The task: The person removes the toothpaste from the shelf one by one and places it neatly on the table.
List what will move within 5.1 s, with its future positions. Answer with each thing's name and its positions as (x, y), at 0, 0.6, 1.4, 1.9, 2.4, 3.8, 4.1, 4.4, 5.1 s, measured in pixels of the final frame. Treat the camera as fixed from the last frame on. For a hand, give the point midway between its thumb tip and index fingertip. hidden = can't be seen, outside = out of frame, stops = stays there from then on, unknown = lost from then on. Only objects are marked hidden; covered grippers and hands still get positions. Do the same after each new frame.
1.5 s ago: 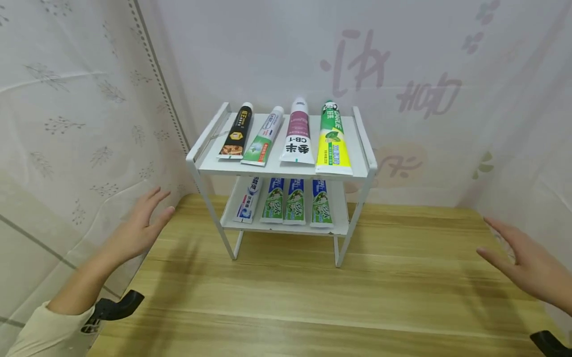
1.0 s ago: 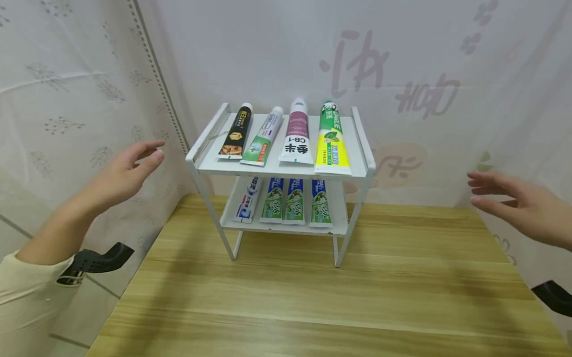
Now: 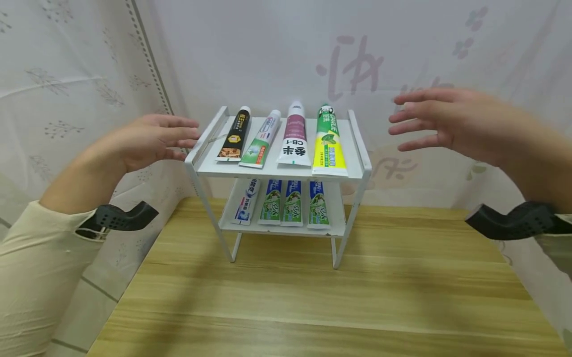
green and yellow toothpaste tube: (329, 141) (329, 141) (329, 141) (327, 138) (328, 145) (328, 151) (326, 153) (328, 148) (402, 151)
right hand: (395, 107) (337, 117) (305, 157) (303, 171) (308, 184) (321, 172) (320, 176) (327, 174) (412, 180)

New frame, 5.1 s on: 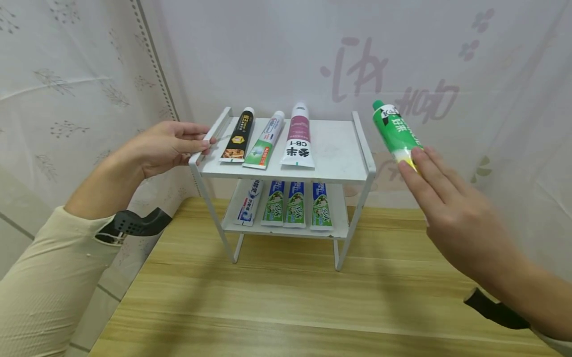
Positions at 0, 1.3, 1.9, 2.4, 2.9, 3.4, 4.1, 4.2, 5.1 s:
green and yellow toothpaste tube: (407, 154) (450, 212) (450, 230) (450, 239) (452, 243) (457, 245) stops
right hand: (417, 183) (452, 231) (451, 250) (451, 256) (450, 254) (449, 265) (444, 269) (443, 269) (446, 263)

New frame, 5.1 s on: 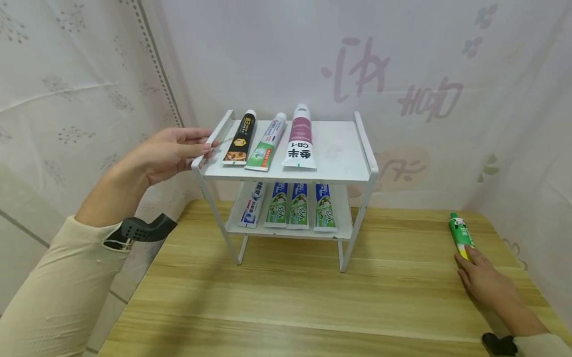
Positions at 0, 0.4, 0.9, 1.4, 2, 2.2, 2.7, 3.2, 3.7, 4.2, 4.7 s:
green and yellow toothpaste tube: (465, 245) (463, 246) (463, 246) (464, 258) stops
right hand: (454, 264) (453, 264) (452, 264) (454, 244) (451, 220) (451, 212) (436, 199) (392, 184) (335, 175) (294, 170) (276, 159)

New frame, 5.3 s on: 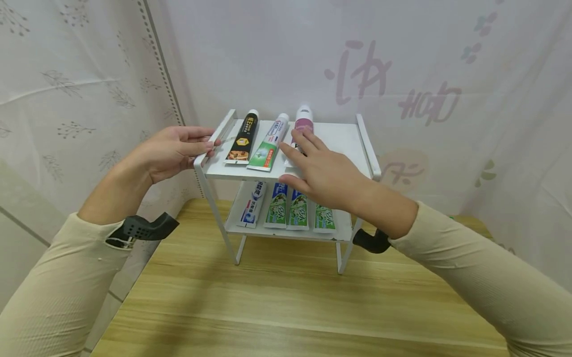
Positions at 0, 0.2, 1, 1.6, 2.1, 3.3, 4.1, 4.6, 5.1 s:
pink and white toothpaste tube: (302, 136) (302, 137) (303, 139) (303, 138) (303, 138) (341, 130) (419, 175) (423, 208) (425, 230)
right hand: (273, 161) (277, 162) (287, 149) (288, 145) (289, 145) (333, 144) (415, 191) (416, 221) (415, 242)

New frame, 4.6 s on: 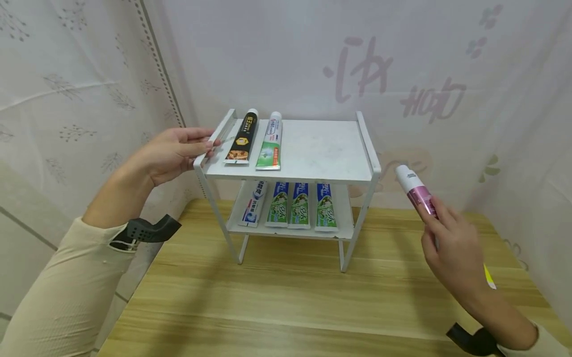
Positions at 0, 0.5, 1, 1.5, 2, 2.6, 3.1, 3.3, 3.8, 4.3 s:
pink and white toothpaste tube: (425, 205) (429, 227) (435, 238) (433, 242) (432, 243) (434, 243) (434, 243) (434, 243) (434, 245) (435, 253)
right hand: (419, 218) (418, 240) (424, 246) (422, 247) (423, 251) (424, 253) (425, 252) (424, 251) (424, 247) (424, 232)

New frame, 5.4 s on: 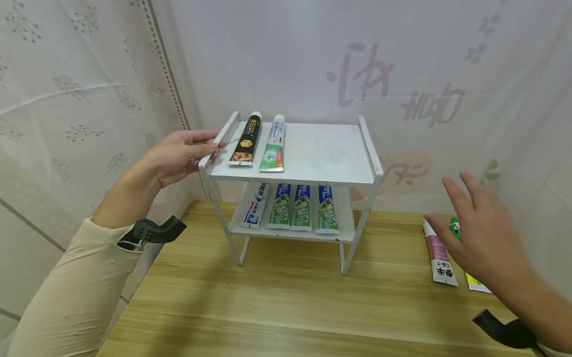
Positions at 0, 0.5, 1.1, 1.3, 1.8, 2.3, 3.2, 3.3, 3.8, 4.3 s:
right hand: (431, 196) (399, 180) (333, 166) (313, 167) (271, 161) (246, 154) (252, 165) (254, 163) (266, 161) (267, 158)

